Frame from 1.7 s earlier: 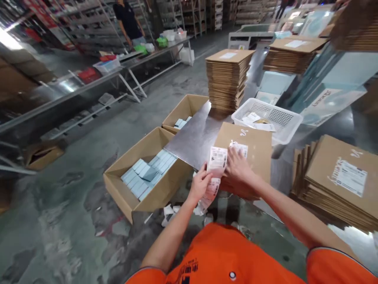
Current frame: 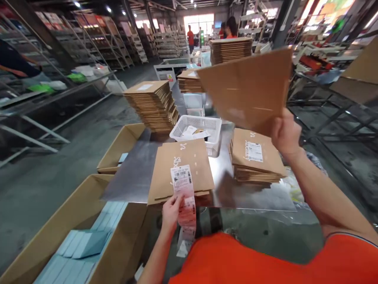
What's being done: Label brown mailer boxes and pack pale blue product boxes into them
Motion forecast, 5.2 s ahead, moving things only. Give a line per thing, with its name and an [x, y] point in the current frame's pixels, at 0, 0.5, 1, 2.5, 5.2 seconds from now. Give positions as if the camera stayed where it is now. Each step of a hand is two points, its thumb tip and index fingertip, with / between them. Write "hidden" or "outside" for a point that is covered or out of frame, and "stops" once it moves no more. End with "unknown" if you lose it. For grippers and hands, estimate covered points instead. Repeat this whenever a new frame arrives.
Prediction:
strip of shipping labels: [184, 197] [188, 200] [178, 210] [193, 208] [178, 214]
flat brown mailer box: [249, 91] [253, 147] [253, 147] hidden hidden
flat brown mailer box: [181, 166] [181, 166] [181, 166] [251, 149] hidden
white shipping label: [182, 181] [187, 189] [176, 204] [251, 149] hidden
white shipping label: hidden hidden hidden [196, 192] [247, 145]
left hand: [185, 193]/[184, 200] [190, 207]/[190, 209] [175, 196]/[175, 201] [193, 213]/[196, 220] [180, 209]/[176, 196]
right hand: [262, 123]/[255, 118] [226, 176]/[222, 163] unknown

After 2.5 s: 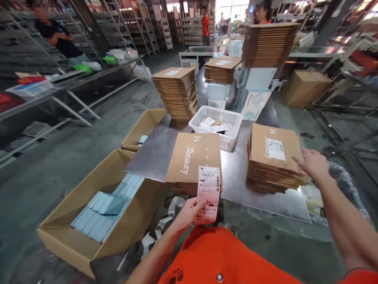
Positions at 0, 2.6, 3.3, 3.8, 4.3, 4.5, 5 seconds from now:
strip of shipping labels: [208, 194] [195, 196] [176, 192] [187, 183] [208, 189] [214, 185] [194, 185]
flat brown mailer box: hidden [194, 155] [194, 155] [198, 156] [281, 146] [272, 145] [272, 145]
white shipping label: [209, 181] [271, 145] [271, 145] [271, 145] hidden hidden hidden
white shipping label: hidden [199, 188] [199, 159] [204, 161] [276, 146] stops
white shipping label: hidden hidden hidden hidden [209, 177] [215, 174] [192, 179]
left hand: [209, 199]/[209, 206] [198, 192]/[194, 180] [173, 198]/[177, 200] [180, 189]/[186, 186] [207, 192]/[206, 198] [212, 193]/[208, 202] [192, 178]/[188, 186]
right hand: [286, 149]/[289, 146] [197, 183]/[201, 190] [192, 149]/[192, 143] [219, 161]/[219, 155] [297, 148]/[300, 147] [239, 161]/[237, 150] [193, 167]/[195, 171]

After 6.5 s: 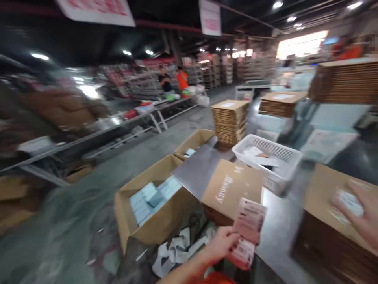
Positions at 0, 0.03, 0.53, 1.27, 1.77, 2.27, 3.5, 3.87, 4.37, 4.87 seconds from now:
strip of shipping labels: [246, 232] [248, 230] [229, 225] [205, 211] [226, 214] [242, 234] [197, 232] [206, 218] [216, 231] [191, 210]
flat brown mailer box: [343, 201] [335, 195] hidden hidden hidden hidden hidden hidden hidden hidden
flat brown mailer box: [233, 189] [233, 189] [233, 189] [233, 189] [240, 194] hidden [271, 181] [271, 181] hidden hidden
flat brown mailer box: hidden hidden hidden hidden hidden [231, 191] [231, 191] [232, 189] [358, 200] [289, 201]
white shipping label: [250, 219] [252, 216] [226, 220] [227, 192] [239, 195] hidden [297, 192] [297, 192] hidden hidden
white shipping label: hidden hidden hidden hidden hidden [244, 219] [229, 190] [231, 190] [354, 200] hidden
left hand: [241, 233]/[241, 241] [242, 233]/[241, 242] [228, 213]/[222, 218] [199, 208]/[204, 208] [213, 216]/[220, 213] [240, 235]/[234, 243] [196, 229]/[199, 230] [200, 217]/[209, 213] [216, 230]/[219, 226] [178, 189]/[175, 182]
right hand: [322, 197]/[324, 186] [303, 196]/[302, 180] [229, 213]/[230, 215] [224, 183]/[225, 178] [260, 200]/[262, 197] unknown

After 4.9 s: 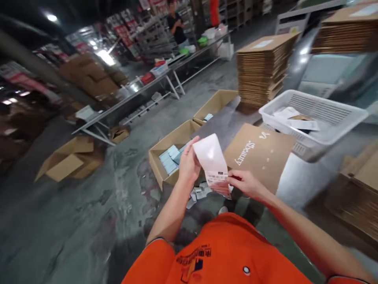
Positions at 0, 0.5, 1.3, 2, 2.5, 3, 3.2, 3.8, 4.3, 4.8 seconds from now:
strip of shipping labels: [213, 164] [212, 174] [231, 188] [236, 173] [254, 186] [245, 180] [243, 177] [226, 162] [249, 181] [259, 193]
flat brown mailer box: [260, 156] [260, 156] [260, 156] [261, 158] outside outside outside outside outside hidden
flat brown mailer box: hidden hidden hidden hidden [256, 152] [256, 152] [256, 152] [256, 152] outside outside
white shipping label: [219, 183] [212, 171] [252, 156] [260, 163] outside outside outside outside hidden hidden
white shipping label: hidden hidden hidden hidden [257, 176] [246, 175] [246, 166] [251, 156] [371, 162] outside
white shipping label: hidden hidden hidden hidden hidden hidden hidden [229, 157] [253, 174] [262, 182]
left hand: [200, 144]/[198, 139] [208, 171]/[204, 174] [229, 190]/[226, 193] [231, 177]/[233, 178] [255, 191]/[246, 198] [246, 168]/[240, 174] [242, 175]/[236, 178] [223, 165]/[225, 166] [243, 186]/[246, 188] [255, 195]/[253, 191]

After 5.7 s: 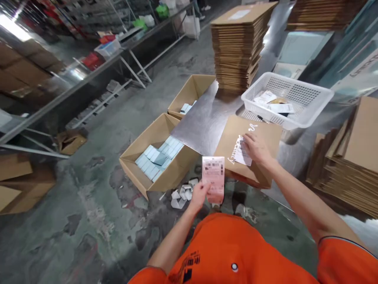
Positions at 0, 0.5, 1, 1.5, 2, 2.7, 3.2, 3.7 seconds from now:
strip of shipping labels: [213, 179] [230, 176] [257, 192] [247, 184] [226, 193] [231, 179] [260, 188] [245, 181]
flat brown mailer box: [249, 148] [248, 151] [364, 135] [364, 135] [364, 135] [364, 135] hidden hidden
flat brown mailer box: hidden hidden [248, 151] [248, 151] [248, 151] [252, 152] outside [373, 136]
white shipping label: [243, 151] [247, 154] outside outside outside outside hidden hidden
white shipping label: [213, 170] [233, 166] [260, 180] [248, 178] [242, 153] [249, 156] outside hidden
white shipping label: hidden hidden hidden hidden [229, 185] [234, 170] [263, 176] [245, 176]
left hand: [213, 183]/[213, 186] [224, 182]/[226, 182] [257, 197]/[251, 200] [248, 174]/[242, 174] [222, 197]/[220, 198] [227, 185]/[230, 185] [259, 195]/[255, 197] [242, 171]/[238, 177]
right hand: [243, 144]/[242, 136] [272, 166]/[275, 158] outside [250, 174]/[252, 181] [244, 145]/[247, 138] [283, 162]/[280, 163] outside [246, 173]/[245, 177]

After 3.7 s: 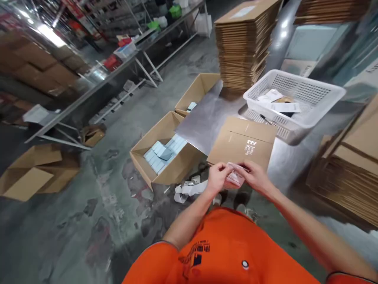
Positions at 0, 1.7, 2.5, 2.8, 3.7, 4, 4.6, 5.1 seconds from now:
strip of shipping labels: [235, 176] [243, 186] [232, 175] [218, 189] [220, 171] [239, 180] [233, 184] hidden
flat brown mailer box: [243, 145] outside [362, 131] [362, 131] [362, 131] hidden hidden hidden
flat brown mailer box: hidden [242, 150] [242, 150] [242, 150] [254, 159] outside [365, 130] [365, 130]
white shipping label: [236, 171] outside hidden hidden outside hidden hidden hidden
white shipping label: hidden [247, 176] [232, 170] [240, 153] [253, 163] outside hidden hidden
white shipping label: hidden hidden hidden [220, 181] [220, 162] [239, 167] [234, 179] [237, 153]
left hand: [232, 166]/[229, 171] [242, 191]/[238, 197] [231, 169]/[228, 174] [216, 193]/[216, 192] [221, 178]/[223, 177] [237, 186]/[238, 187] [233, 177]/[230, 173] unknown
right hand: [235, 168]/[236, 173] outside [237, 161]/[236, 164] [244, 144]/[245, 137] [283, 172]/[294, 163] outside [235, 172]/[236, 176] [237, 145]/[242, 136]

